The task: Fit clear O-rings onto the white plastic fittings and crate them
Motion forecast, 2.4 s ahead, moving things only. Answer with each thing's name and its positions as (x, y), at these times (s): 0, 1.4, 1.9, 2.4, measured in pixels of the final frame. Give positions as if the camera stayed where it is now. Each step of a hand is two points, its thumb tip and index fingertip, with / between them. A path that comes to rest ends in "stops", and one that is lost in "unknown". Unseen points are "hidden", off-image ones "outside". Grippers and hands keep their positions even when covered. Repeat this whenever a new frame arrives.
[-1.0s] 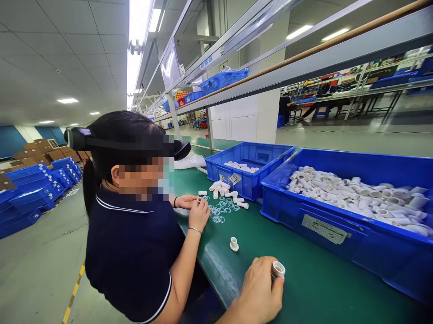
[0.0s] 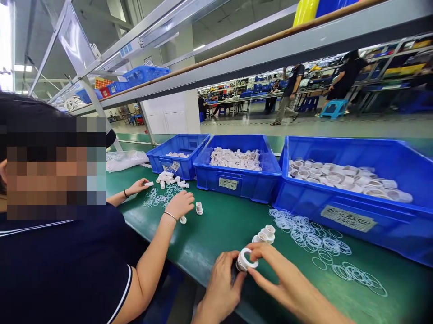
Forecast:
white plastic fitting: (245, 261) hidden hidden (278, 249)
white plastic fitting: (199, 208) (208, 212) (211, 216) (244, 248)
left hand: (244, 271)/(244, 257) (161, 187)/(160, 187) (148, 187)/(155, 185) (176, 199)/(178, 193)
right hand: (253, 266)/(251, 264) (178, 224)/(175, 210) unknown

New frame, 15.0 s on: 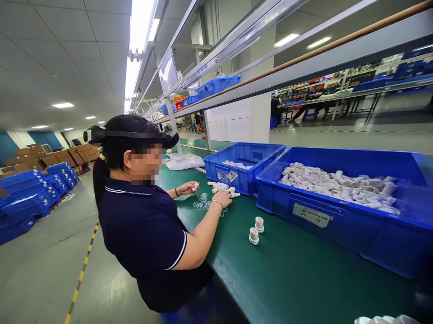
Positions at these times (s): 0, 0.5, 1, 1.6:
left hand: outside outside outside (360, 302)/(392, 301)

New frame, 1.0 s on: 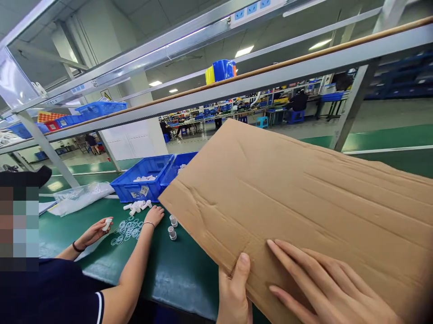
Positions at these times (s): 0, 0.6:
brown cardboard sheet: (304, 212) (254, 214)
left hand: (243, 253)/(237, 237) (206, 236)/(215, 225)

